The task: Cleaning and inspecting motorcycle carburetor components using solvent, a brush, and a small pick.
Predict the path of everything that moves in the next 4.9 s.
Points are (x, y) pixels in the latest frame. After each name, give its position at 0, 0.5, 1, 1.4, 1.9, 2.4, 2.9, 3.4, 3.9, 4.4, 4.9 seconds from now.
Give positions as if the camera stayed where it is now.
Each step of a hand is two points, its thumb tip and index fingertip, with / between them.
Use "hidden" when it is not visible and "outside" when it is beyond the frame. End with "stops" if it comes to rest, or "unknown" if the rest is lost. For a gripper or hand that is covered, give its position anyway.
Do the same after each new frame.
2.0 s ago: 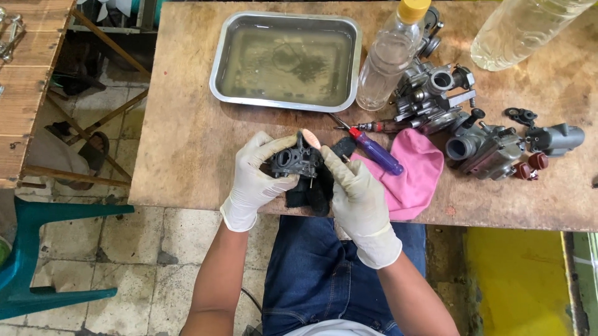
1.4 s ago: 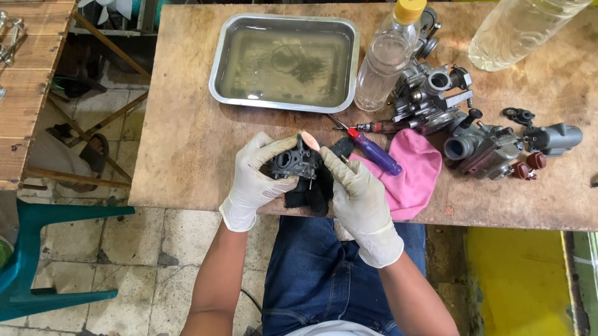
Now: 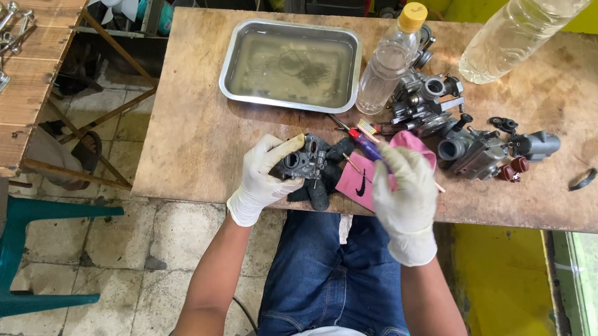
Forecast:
dark grey carburetor body: (304, 161) (284, 158) (260, 153) (262, 158) (271, 98) (299, 70) (300, 73) (297, 71) (305, 69) stops
peach toothbrush: (392, 153) (419, 186) stops
tiny brass jet: hidden hidden hidden hidden hidden (291, 147) (291, 147) (291, 147) (291, 147) (304, 155) (316, 163)
left hand: (307, 175)/(298, 138) (288, 159)/(270, 133) (247, 164)/(248, 131) (230, 156)/(247, 128) (255, 138)/(243, 106) (250, 142)/(239, 112) (261, 143)/(251, 115) (267, 143)/(254, 117) (271, 143)/(253, 117) (280, 144)/(260, 118) (284, 144)/(263, 118)
right hand: (379, 166)/(377, 149) (296, 170)/(287, 145) (269, 166)/(255, 150) (262, 184)/(265, 149) (265, 118)/(271, 77) (298, 78)/(305, 72) (297, 81)/(306, 72) (282, 79)/(295, 64) (307, 111)/(305, 107) (329, 138)/(327, 134) (325, 154)/(329, 120)

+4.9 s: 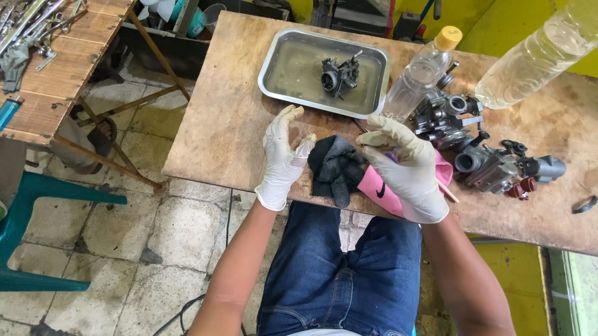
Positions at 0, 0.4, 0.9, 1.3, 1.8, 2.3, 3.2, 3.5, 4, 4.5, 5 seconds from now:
dark grey carburetor body: (340, 76) (340, 76) (340, 76) (342, 76) (347, 72) (336, 72) (340, 52) (334, 53) (334, 61) (336, 110) (335, 147)
left hand: (320, 138)/(303, 112) (320, 139)/(301, 113) (324, 118)/(303, 91) (341, 84)/(335, 56) (346, 75)/(348, 62) (331, 60)/(332, 55) (333, 39)/(341, 28) (325, 41)/(331, 29) (322, 48)/(329, 34) (327, 95)/(327, 88) (326, 133)/(327, 127)
right hand: (360, 149)/(368, 118) (362, 156)/(367, 132) (377, 156)/(375, 148) (377, 156)/(377, 150) (383, 157)/(377, 148) (382, 156)/(376, 150) (384, 159)/(377, 150) (384, 158)/(377, 150) (382, 158)/(376, 151) (377, 159)/(373, 153) (380, 154)/(377, 146)

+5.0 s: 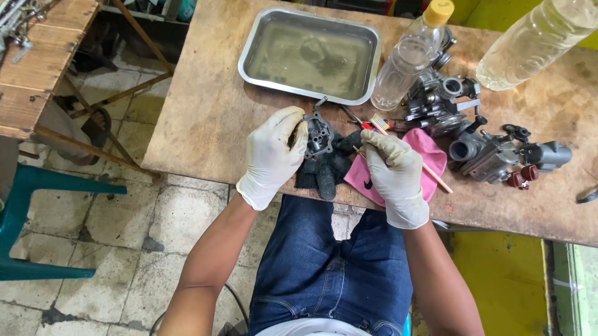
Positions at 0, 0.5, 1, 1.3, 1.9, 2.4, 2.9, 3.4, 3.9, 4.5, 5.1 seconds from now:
dark grey carburetor body: (317, 136) (313, 138) (316, 137) (318, 136) (322, 137) (323, 137) (324, 137) (319, 138) (322, 137) (330, 139) (331, 139)
left hand: (304, 123)/(305, 116) (300, 127)/(300, 122) (305, 129)/(303, 123) (307, 130)/(305, 126) (313, 132)/(309, 128) (316, 134)/(311, 128) (316, 136)/(311, 130) (307, 131)/(304, 126) (313, 133)/(310, 128) (324, 137)/(318, 131) (326, 137)/(320, 130)
right hand: (365, 144)/(361, 135) (357, 147)/(358, 140) (344, 161)/(348, 150) (340, 162)/(344, 151) (336, 164)/(342, 152) (339, 164)/(344, 151) (339, 165)/(341, 152) (344, 161)/(348, 150) (347, 153)/(352, 143) (346, 167)/(354, 156) (339, 167)/(348, 153)

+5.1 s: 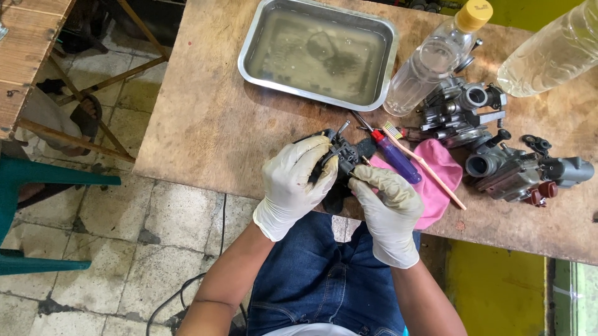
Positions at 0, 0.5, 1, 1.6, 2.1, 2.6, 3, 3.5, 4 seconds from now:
dark grey carburetor body: (342, 158) (341, 157) (340, 156) (330, 155) (321, 153) stops
thin brass pick: (366, 161) (366, 161) (366, 161) (366, 161) (369, 165) (374, 180) (353, 193) (344, 192) (349, 195)
left hand: (336, 155)/(329, 147) (337, 155)/(330, 148) (334, 154)/(327, 146) (322, 149)/(316, 144) (303, 144)/(300, 139) (302, 146)/(296, 139) (304, 148)/(299, 143) stops
right hand: (347, 183)/(359, 168) (347, 184)/(362, 164) (357, 184)/(352, 178) (403, 170)/(404, 157) (377, 176)/(374, 163) (375, 179)/(376, 174) (341, 184)/(351, 185) (337, 181)/(339, 179) (341, 183)/(341, 179)

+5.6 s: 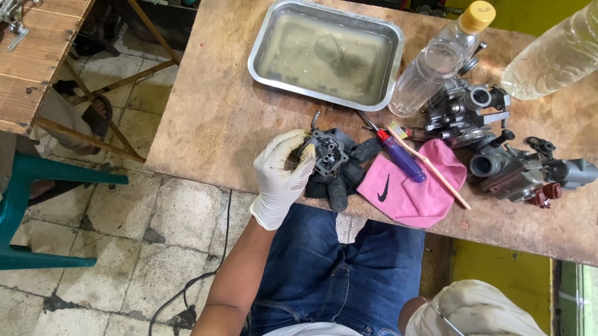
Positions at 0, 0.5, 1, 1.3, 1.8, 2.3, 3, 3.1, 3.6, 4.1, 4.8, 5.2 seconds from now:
dark grey carburetor body: (325, 151) (326, 151) (316, 148) (318, 147) (319, 148) (319, 150) (321, 146) (322, 143) (329, 136) (335, 135) (325, 138) (327, 138)
thin brass pick: hidden hidden hidden hidden (367, 171) (384, 157) stops
left hand: (312, 144)/(306, 139) (313, 143)/(307, 137) (299, 139)/(295, 133) (300, 135)/(296, 133) (305, 137)/(299, 136) (308, 138)/(302, 139) (294, 152)/(305, 139) (294, 150)/(305, 136) (322, 158)/(311, 123) (326, 156)/(318, 120) (318, 152)/(316, 126) (320, 154)/(313, 124)

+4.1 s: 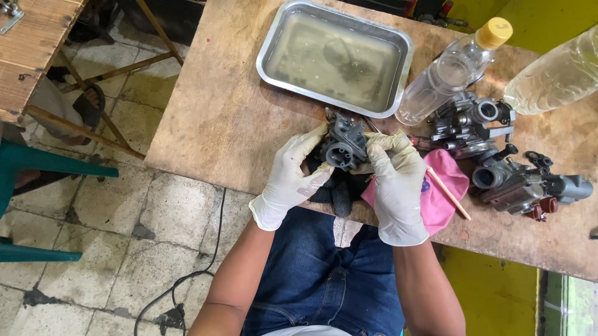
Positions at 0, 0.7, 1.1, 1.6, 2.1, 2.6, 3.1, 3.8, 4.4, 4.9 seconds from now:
dark grey carburetor body: (344, 143) (334, 145) (335, 145) (344, 62) (339, 61) (348, 40) (339, 51) (349, 64) (346, 68) (338, 76)
right hand: (365, 142)/(369, 146) (339, 170)/(348, 131) (330, 168)/(353, 125) (339, 74)/(333, 47) (335, 72)/(338, 57) (330, 41)/(348, 37) (329, 62)/(338, 26) (341, 85)/(354, 51) (339, 90)/(360, 58) (338, 89)/(330, 51)

